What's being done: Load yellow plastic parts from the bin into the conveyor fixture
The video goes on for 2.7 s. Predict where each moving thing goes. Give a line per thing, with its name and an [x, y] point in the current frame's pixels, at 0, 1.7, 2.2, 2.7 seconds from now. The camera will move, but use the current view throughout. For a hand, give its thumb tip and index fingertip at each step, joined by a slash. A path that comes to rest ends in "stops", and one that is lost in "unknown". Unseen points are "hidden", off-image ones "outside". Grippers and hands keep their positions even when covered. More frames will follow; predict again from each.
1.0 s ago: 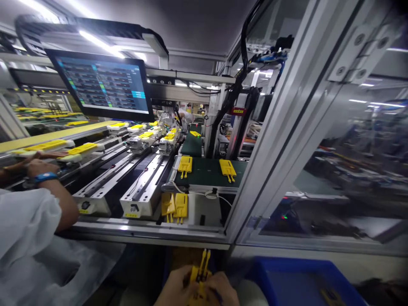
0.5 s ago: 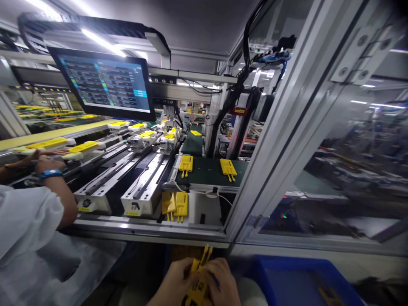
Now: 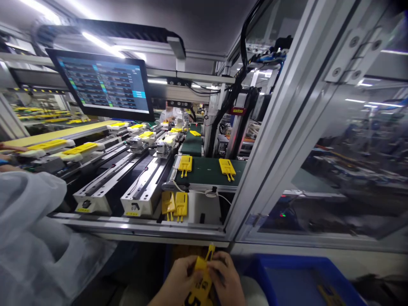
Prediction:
yellow plastic tag with prongs: [200, 284] [188, 205] [188, 205] hidden
yellow plastic tag with prongs: [186, 163] [190, 161] [193, 164] [198, 219]
left hand: [207, 272]/[207, 270] [198, 168]/[193, 162] [202, 182]/[196, 171] [192, 216]/[192, 212]

